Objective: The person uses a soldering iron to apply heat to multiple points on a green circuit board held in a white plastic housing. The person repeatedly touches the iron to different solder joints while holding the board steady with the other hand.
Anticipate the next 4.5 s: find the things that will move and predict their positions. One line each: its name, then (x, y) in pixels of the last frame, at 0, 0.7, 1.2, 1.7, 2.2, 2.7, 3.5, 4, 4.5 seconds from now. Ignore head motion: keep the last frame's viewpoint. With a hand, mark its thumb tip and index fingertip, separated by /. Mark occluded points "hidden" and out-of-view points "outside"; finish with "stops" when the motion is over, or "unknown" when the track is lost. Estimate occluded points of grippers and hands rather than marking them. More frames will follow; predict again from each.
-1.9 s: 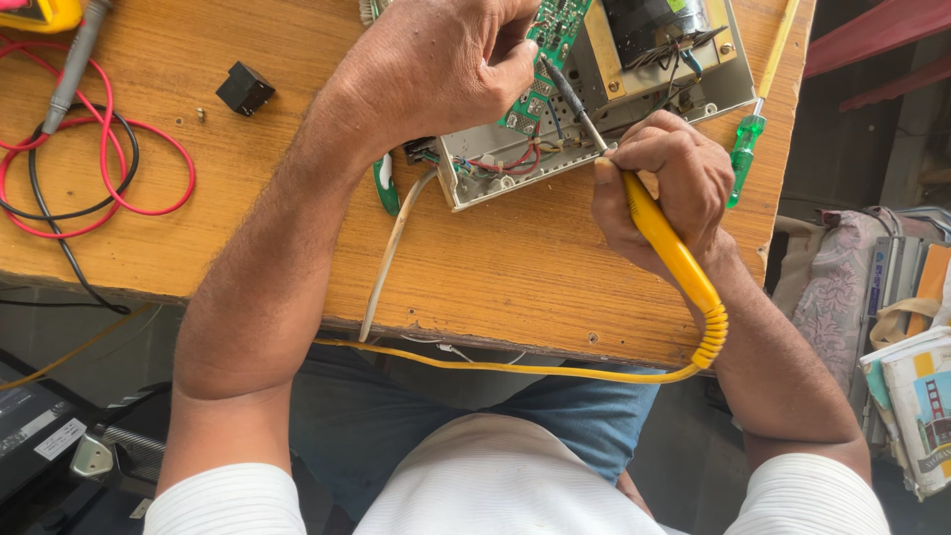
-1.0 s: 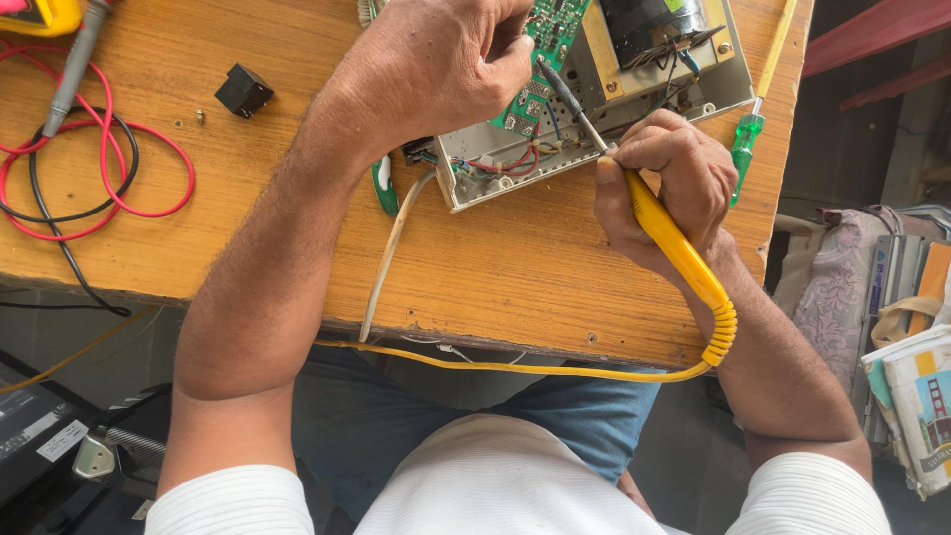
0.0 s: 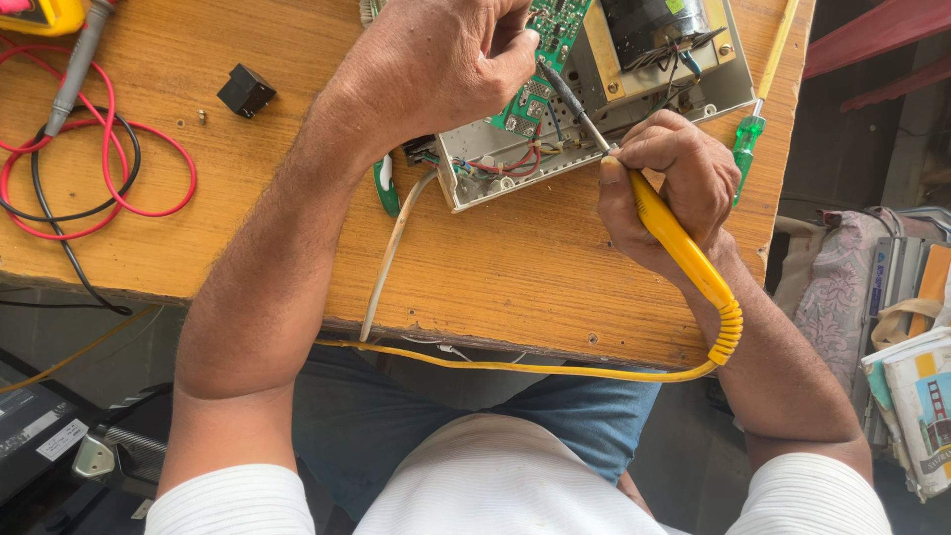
yellow soldering iron: (655, 218) (659, 251) (663, 240) (648, 252) (655, 256) (651, 271) (740, 222) (730, 218) (722, 219)
green circuit board: (544, 55) (550, 94) (553, 79) (539, 91) (544, 97) (545, 112) (579, 68) (568, 65) (559, 62)
left hand: (518, 39)/(496, 66) (529, 76)/(499, 105) (531, 64)/(498, 94) (517, 73)/(487, 106) (523, 80)/(494, 109) (515, 96)/(489, 124) (553, 54)/(518, 85) (545, 51)/(507, 78) (534, 47)/(499, 78)
right hand: (611, 149)/(635, 160) (613, 181)/(639, 193) (620, 173)/(643, 184) (608, 183)/(630, 195) (613, 190)/(634, 202) (606, 196)/(629, 208) (676, 152)/(704, 161) (668, 149)/(695, 160) (660, 150)/(686, 160)

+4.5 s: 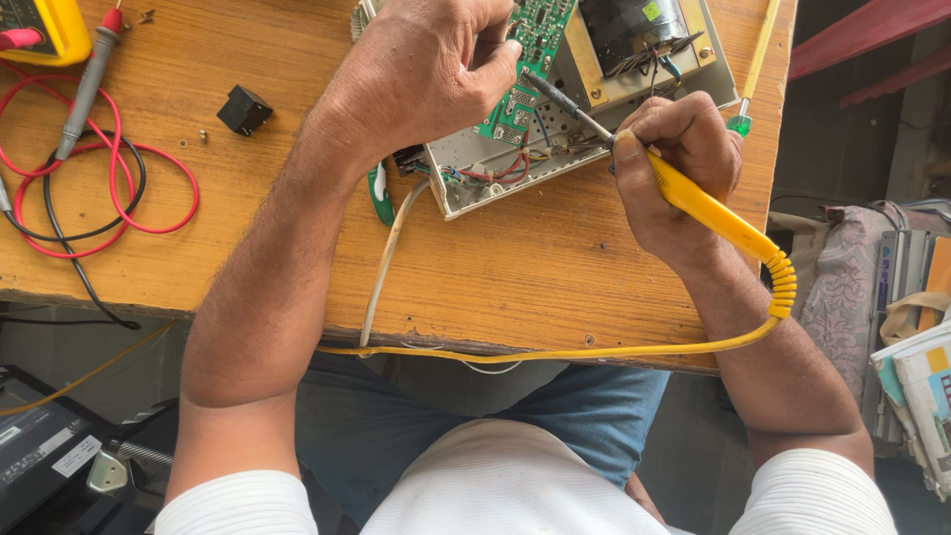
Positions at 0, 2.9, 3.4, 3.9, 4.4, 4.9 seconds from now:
yellow soldering iron: (681, 192) (753, 137) (689, 157) (644, 146) (628, 136) (630, 128)
green circuit board: (529, 58) hidden (497, 17) (477, 9) stops
right hand: (624, 133)/(646, 140) (706, 59)/(708, 95) (632, 86)/(656, 110) (590, 84)/(622, 99) (583, 80)/(616, 84) (582, 68)/(614, 82)

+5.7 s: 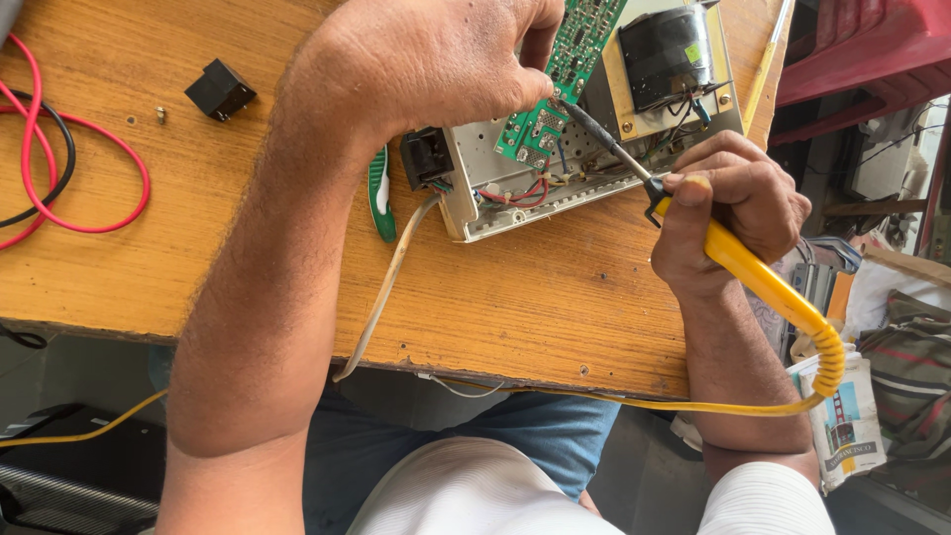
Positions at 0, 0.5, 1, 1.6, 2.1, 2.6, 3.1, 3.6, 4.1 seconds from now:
left hand: (549, 95)/(530, 66) (543, 86)/(529, 64) (547, 87)/(531, 66) (547, 93)/(532, 68) (547, 90)/(535, 66) (548, 86)/(534, 66) (546, 89)/(529, 69) (536, 75)/(532, 65) (537, 90)/(535, 72)
right hand: (681, 185)/(697, 186) (690, 193)/(703, 195) (677, 186)/(693, 192) (676, 182)/(691, 189) (695, 172)/(701, 183) (683, 175)/(690, 191) (677, 170)/(687, 184) (696, 180)/(699, 189) (702, 190)/(695, 191)

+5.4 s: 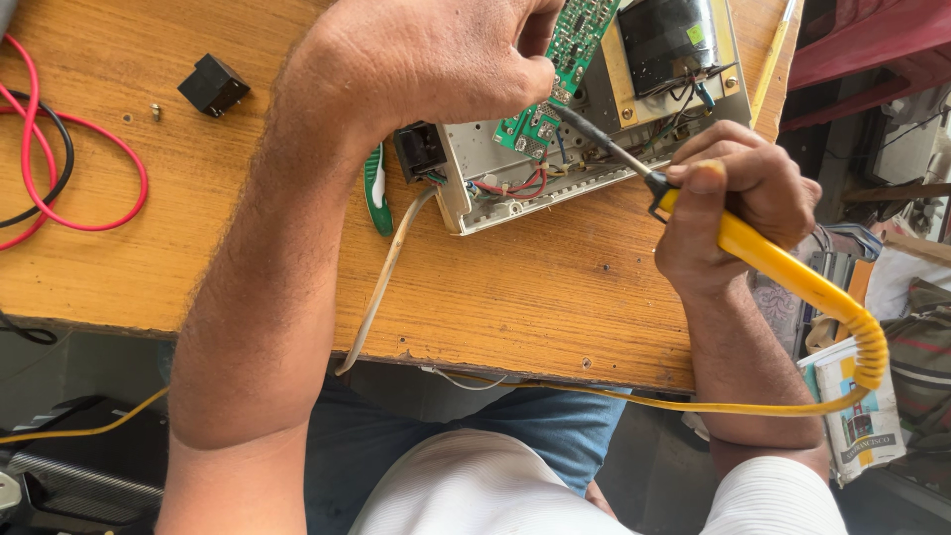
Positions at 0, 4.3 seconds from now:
yellow soldering iron: (734, 235) (757, 201)
green circuit board: (560, 64) (551, 105)
left hand: (529, 70)/(528, 54) (559, 78)/(535, 83)
right hand: (703, 169)/(700, 175) (724, 134)/(700, 168)

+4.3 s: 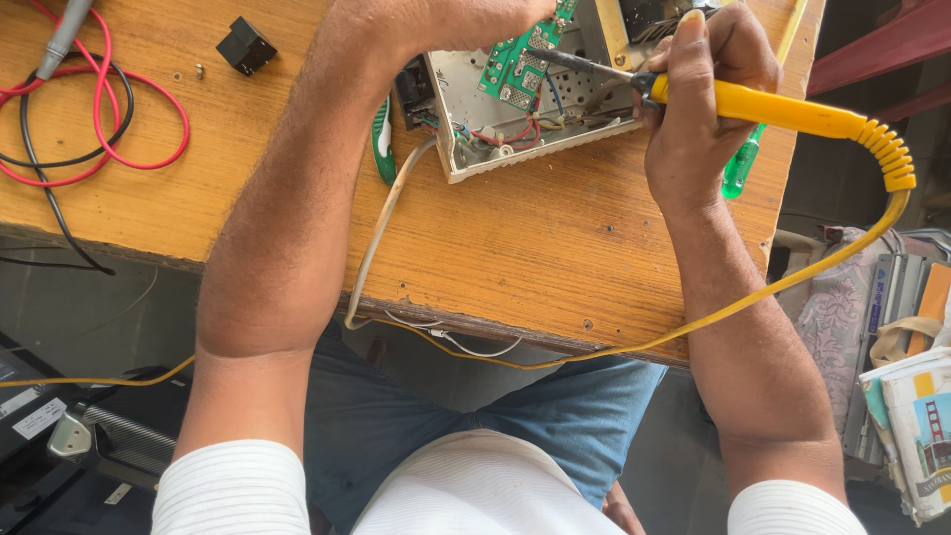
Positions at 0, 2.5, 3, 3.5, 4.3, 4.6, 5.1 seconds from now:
yellow soldering iron: (740, 101) (740, 112) (741, 111) (729, 112) (731, 117) (730, 114) (722, 121)
right hand: (696, 26)/(681, 75) (725, 45)/(684, 81) (726, 45)/(690, 77) (710, 47)/(678, 80) (716, 46)/(686, 84) (707, 42)/(684, 85) (696, 46)/(679, 94)

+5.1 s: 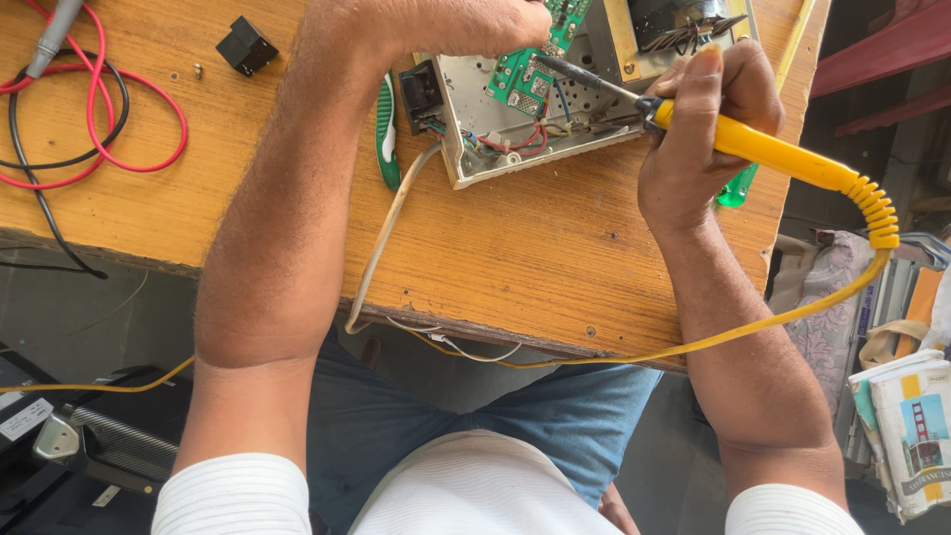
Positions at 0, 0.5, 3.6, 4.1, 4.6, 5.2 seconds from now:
yellow soldering iron: (734, 137) (760, 117) (734, 151) (728, 149) (708, 157) (701, 160)
right hand: (709, 61)/(690, 108) (734, 44)/(708, 85) (720, 73)/(708, 118) (712, 71)/(702, 113) (687, 77)/(679, 121) (679, 83)/(678, 120)

